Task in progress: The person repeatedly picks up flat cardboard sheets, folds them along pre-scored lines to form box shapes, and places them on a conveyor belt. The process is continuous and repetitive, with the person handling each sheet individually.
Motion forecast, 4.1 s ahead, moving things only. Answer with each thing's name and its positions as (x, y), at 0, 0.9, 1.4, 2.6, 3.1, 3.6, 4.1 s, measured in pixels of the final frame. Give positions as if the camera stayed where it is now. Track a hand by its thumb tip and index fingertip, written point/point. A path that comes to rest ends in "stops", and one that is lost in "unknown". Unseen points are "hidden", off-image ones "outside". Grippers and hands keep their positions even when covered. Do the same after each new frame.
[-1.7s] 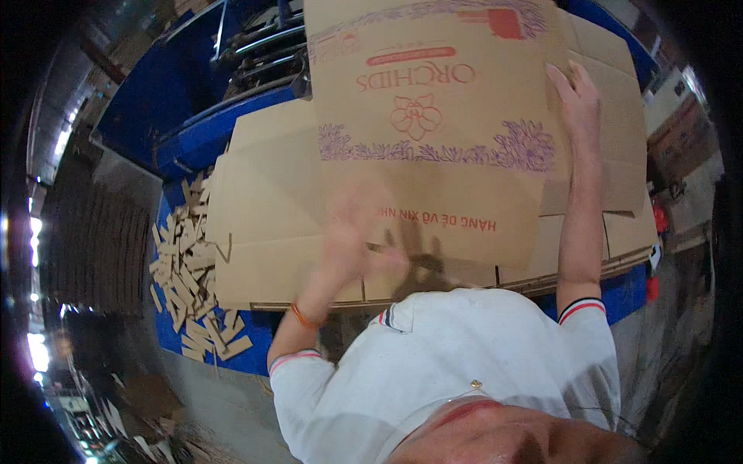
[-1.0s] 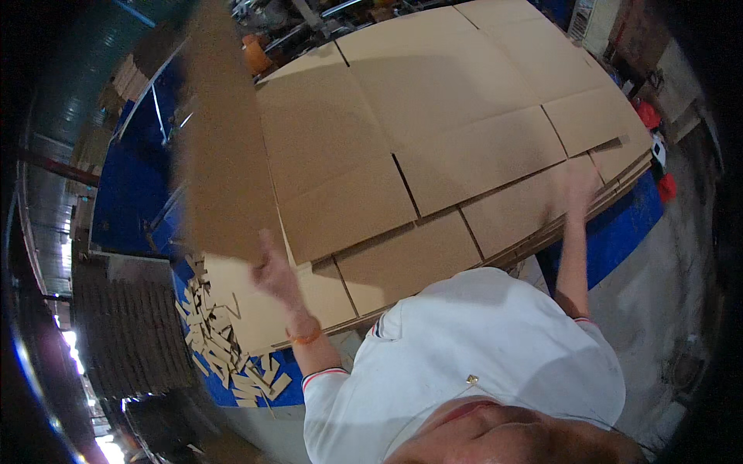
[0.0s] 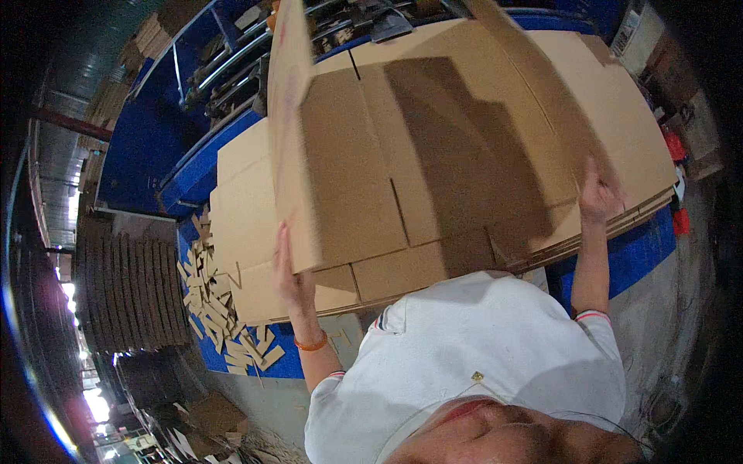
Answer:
printed cardboard box sheet: (424, 151) (391, 83) (343, 33) (343, 33) hidden hidden hidden
printed cardboard box sheet: (406, 267) (406, 267) (406, 267) (405, 176) (403, 185) (413, 175) (412, 143)
left hand: (304, 252)/(287, 231) (341, 161)/(357, 131) (253, 213)/(239, 212) (206, 328)/(214, 323) (251, 312)/(216, 306) (230, 266)/(217, 265) (374, 249)/(396, 221)
right hand: (588, 164)/(597, 152) (475, 110)/(457, 95) (529, 104)/(527, 91) (552, 145)/(549, 134) (621, 209)/(624, 208) (629, 208)/(630, 197) (502, 201)/(493, 175)

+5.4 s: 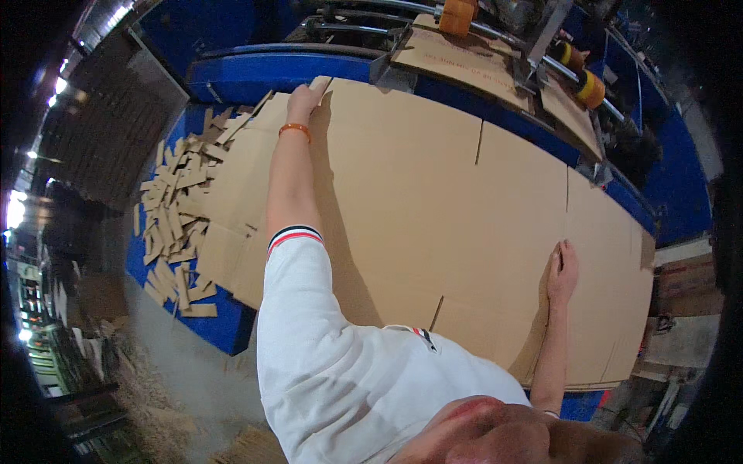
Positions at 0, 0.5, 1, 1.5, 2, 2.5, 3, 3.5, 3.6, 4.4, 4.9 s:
printed cardboard box sheet: (441, 220) (441, 220) (441, 220) (441, 220) (441, 220) (441, 220) (441, 220) (444, 230) (445, 238) (450, 236) (496, 243)
small cardboard scrap: (319, 86) (307, 68) hidden hidden hidden hidden hidden hidden hidden hidden hidden
left hand: (328, 84)/(304, 88) (312, 63)/(298, 68) (157, 134)/(141, 160) (327, 90)/(311, 102) (306, 93)/(290, 107) (185, 141)/(169, 160) (278, 177)/(260, 186) (257, 156)/(236, 164) (258, 148)/(236, 149) (234, 248)/(219, 221) (306, 247)/(295, 225)
right hand: (557, 255)/(563, 243) (569, 264)/(572, 254) (568, 258)/(569, 248) (569, 260)/(572, 250) (570, 262)/(572, 253) (566, 262)/(569, 252) (562, 254)/(565, 245) (554, 250)/(557, 242) (553, 250)/(557, 242) (587, 389)/(585, 382) (592, 343)/(603, 338)

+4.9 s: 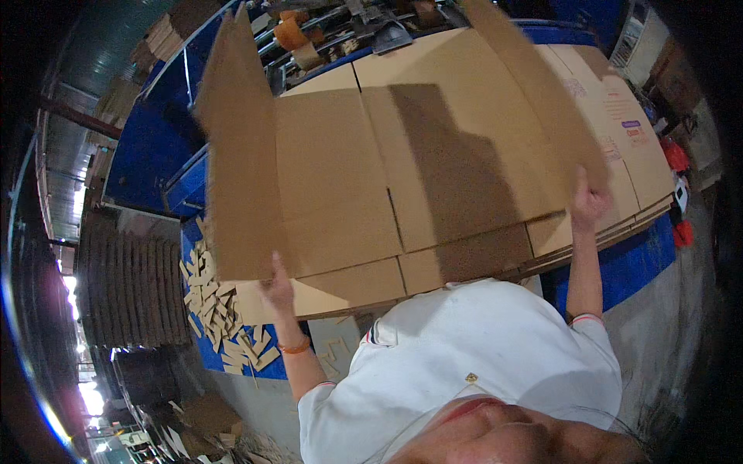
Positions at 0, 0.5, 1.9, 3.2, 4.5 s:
printed cardboard box sheet: (412, 162) (416, 157) (382, 95) (348, 47) hidden
printed cardboard box sheet: (447, 261) (447, 261) (447, 261) (377, 179) hidden
left hand: (280, 258)/(266, 249) (361, 255)/(378, 224) (348, 157)/(356, 133) (253, 241)/(251, 258) (171, 314)/(183, 253)
right hand: (581, 174)/(589, 162) (501, 219)/(492, 187) (465, 107)/(455, 90) (465, 78)/(472, 63) unknown

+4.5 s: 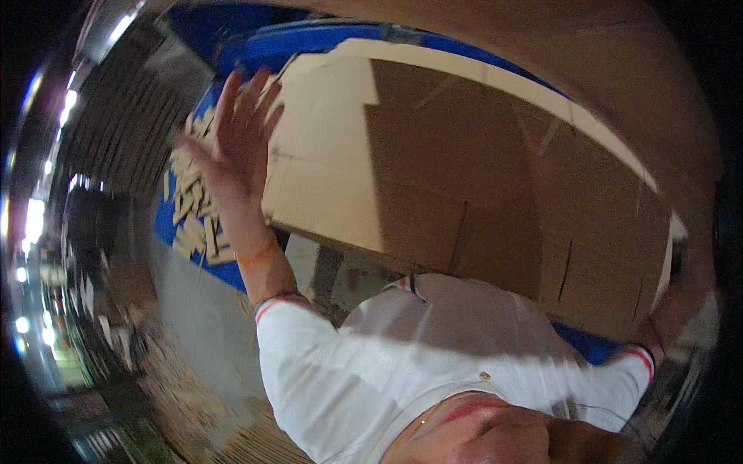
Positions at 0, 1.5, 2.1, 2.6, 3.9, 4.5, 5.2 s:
printed cardboard box sheet: hidden (538, 146) (520, 75) (511, 30) (511, 30) hidden hidden
printed cardboard box sheet: (464, 174) (464, 174) (464, 174) (464, 174) (553, 172) (560, 142) (540, 76)
left hand: (177, 134)/(239, 75) (410, 200)/(448, 189) (435, 103)/(453, 85) (298, 124)/(283, 131) (259, 131)/(246, 122) (401, 194)/(437, 179) (430, 100)/(451, 81)

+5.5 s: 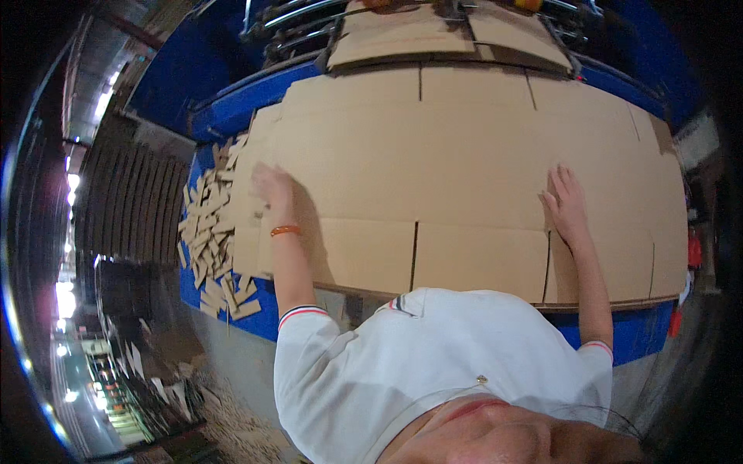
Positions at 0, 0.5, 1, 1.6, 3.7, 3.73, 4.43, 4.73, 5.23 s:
printed cardboard box sheet: (447, 180) (437, 179) (448, 183) (461, 175) (432, 21) stops
printed cardboard box sheet: hidden hidden hidden (463, 191) (463, 191) (463, 191) (437, 182) (436, 182) (463, 187)
left hand: (284, 163)/(270, 156) (256, 168)/(243, 175) (201, 255)/(225, 226) (244, 207)/(236, 201) (378, 117)/(374, 94) (370, 123)/(364, 101) (266, 176)/(255, 188) (237, 168)/(226, 170) (289, 259)/(277, 243)
right hand: (547, 191)/(554, 168) (555, 194)/(560, 173) (591, 251)/(605, 238) (636, 309)/(637, 301) (541, 123)/(553, 110) (542, 126)/(553, 114) (546, 141)/(551, 133) (552, 166)/(554, 157) (645, 294)/(647, 296)

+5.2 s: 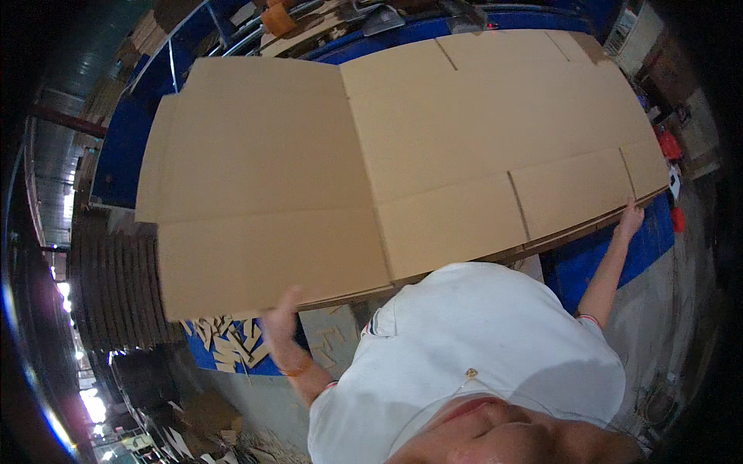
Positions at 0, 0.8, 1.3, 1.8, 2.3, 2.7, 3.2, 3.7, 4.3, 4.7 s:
printed cardboard box sheet: (406, 168) (408, 121) (401, 114) (321, 37) (321, 37) (321, 37) (321, 37) (321, 37) hidden hidden
printed cardboard box sheet: hidden (438, 228) (438, 228) (438, 228) (438, 228) (370, 180) (374, 176) (389, 164) (399, 142) (395, 129)
left hand: (271, 295)/(257, 286) (318, 237)/(307, 211) (342, 215)/(358, 183) (305, 149)/(299, 127) (231, 233)/(226, 247) (206, 232)/(193, 247) (240, 343)/(232, 291) (217, 266)/(207, 263) (349, 240)/(367, 212) (338, 221)/(357, 191)
right hand: (630, 193)/(633, 195) (549, 143)/(546, 119) (469, 179)/(469, 145) (463, 91)/(470, 74) (505, 125)/(504, 108) (507, 128)/(506, 110) (568, 175)/(578, 162) (628, 209)/(627, 201) (481, 209)/(481, 171) (474, 198)/(459, 161)

